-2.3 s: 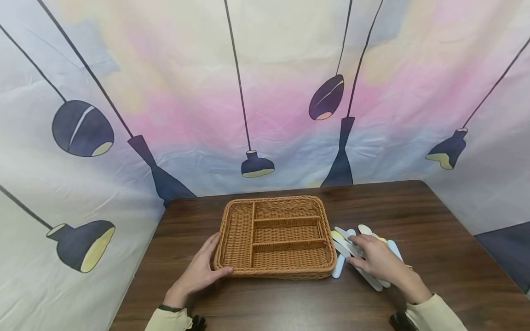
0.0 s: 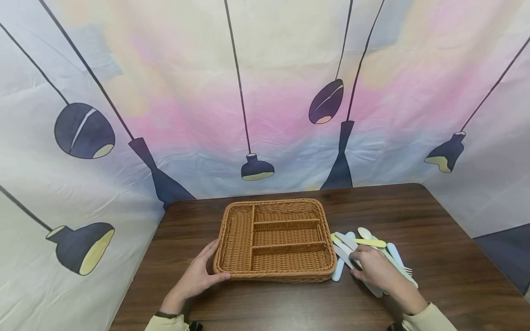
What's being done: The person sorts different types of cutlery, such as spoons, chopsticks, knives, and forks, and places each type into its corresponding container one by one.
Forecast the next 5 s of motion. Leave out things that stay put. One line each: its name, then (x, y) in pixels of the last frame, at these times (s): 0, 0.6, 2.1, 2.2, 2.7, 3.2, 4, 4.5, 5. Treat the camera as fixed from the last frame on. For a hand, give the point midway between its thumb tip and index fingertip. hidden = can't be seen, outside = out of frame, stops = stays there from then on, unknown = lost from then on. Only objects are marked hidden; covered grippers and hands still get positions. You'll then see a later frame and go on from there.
white plastic knife: (355, 267) (356, 258) (354, 245) (353, 244) (349, 240) (340, 232) (326, 230) (318, 231) (310, 234)
right hand: (346, 267) (351, 264) (349, 245) (348, 243) (343, 239) (334, 233) (320, 229) (310, 232) (302, 235)

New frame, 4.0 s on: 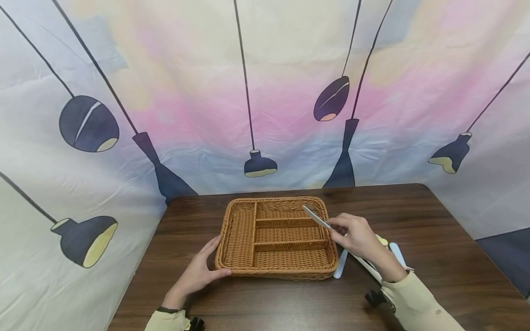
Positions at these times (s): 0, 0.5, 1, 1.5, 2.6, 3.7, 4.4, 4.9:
white plastic knife: (329, 228) (320, 230) (312, 233) (305, 234) (297, 237) (296, 250) (296, 259) (296, 259)
right hand: (322, 228) (313, 230) (304, 233) (297, 234) (288, 237) (287, 242) (287, 241) (292, 241)

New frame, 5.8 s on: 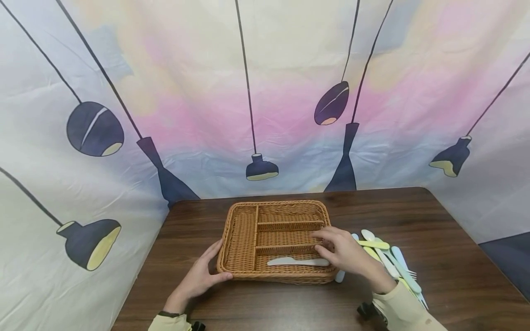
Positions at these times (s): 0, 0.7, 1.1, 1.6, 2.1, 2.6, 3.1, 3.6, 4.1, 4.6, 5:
right hand: (306, 242) (320, 243) (326, 243) (333, 243) (338, 243) (345, 245) (350, 249) (351, 250) (354, 253) stops

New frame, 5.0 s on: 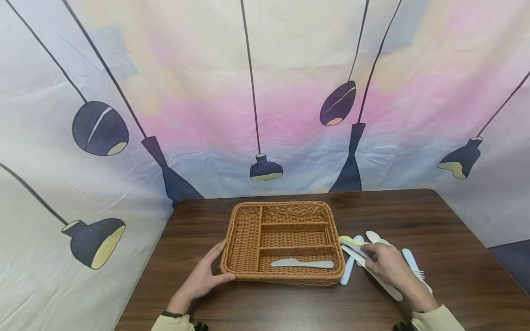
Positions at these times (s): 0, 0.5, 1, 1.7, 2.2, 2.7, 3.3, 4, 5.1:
white plastic knife: (366, 257) (366, 257) (365, 256) (362, 250) (355, 246) (349, 243) (342, 241) (329, 240) (316, 238)
right hand: (361, 256) (360, 256) (357, 254) (354, 249) (345, 244) (339, 241) (330, 239) (318, 237) (305, 235)

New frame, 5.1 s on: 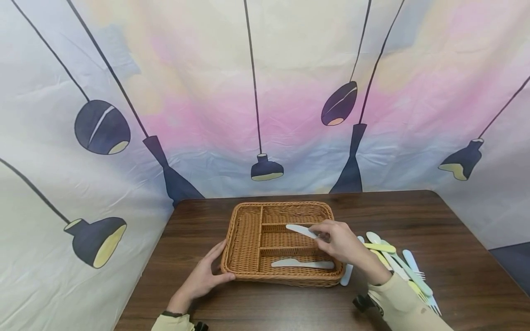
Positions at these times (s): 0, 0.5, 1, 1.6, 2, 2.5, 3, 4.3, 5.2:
white plastic knife: (317, 238) (313, 240) (308, 240) (304, 242) (302, 245) (300, 247) (299, 250) (294, 269) (294, 269)
right hand: (306, 236) (301, 238) (297, 238) (291, 240) (289, 243) (287, 246) (287, 250) (288, 246) (299, 242)

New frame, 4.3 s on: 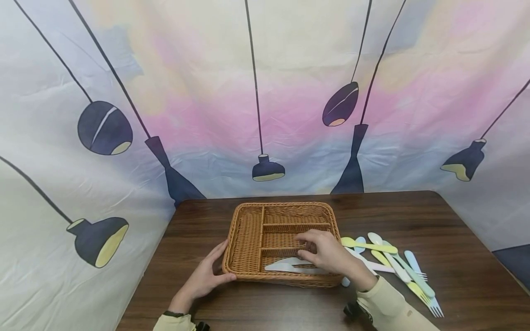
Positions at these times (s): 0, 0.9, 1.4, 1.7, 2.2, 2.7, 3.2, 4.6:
right hand: (289, 246) (300, 242) (308, 239) (313, 238) (321, 239) (331, 241) (337, 243) (354, 251)

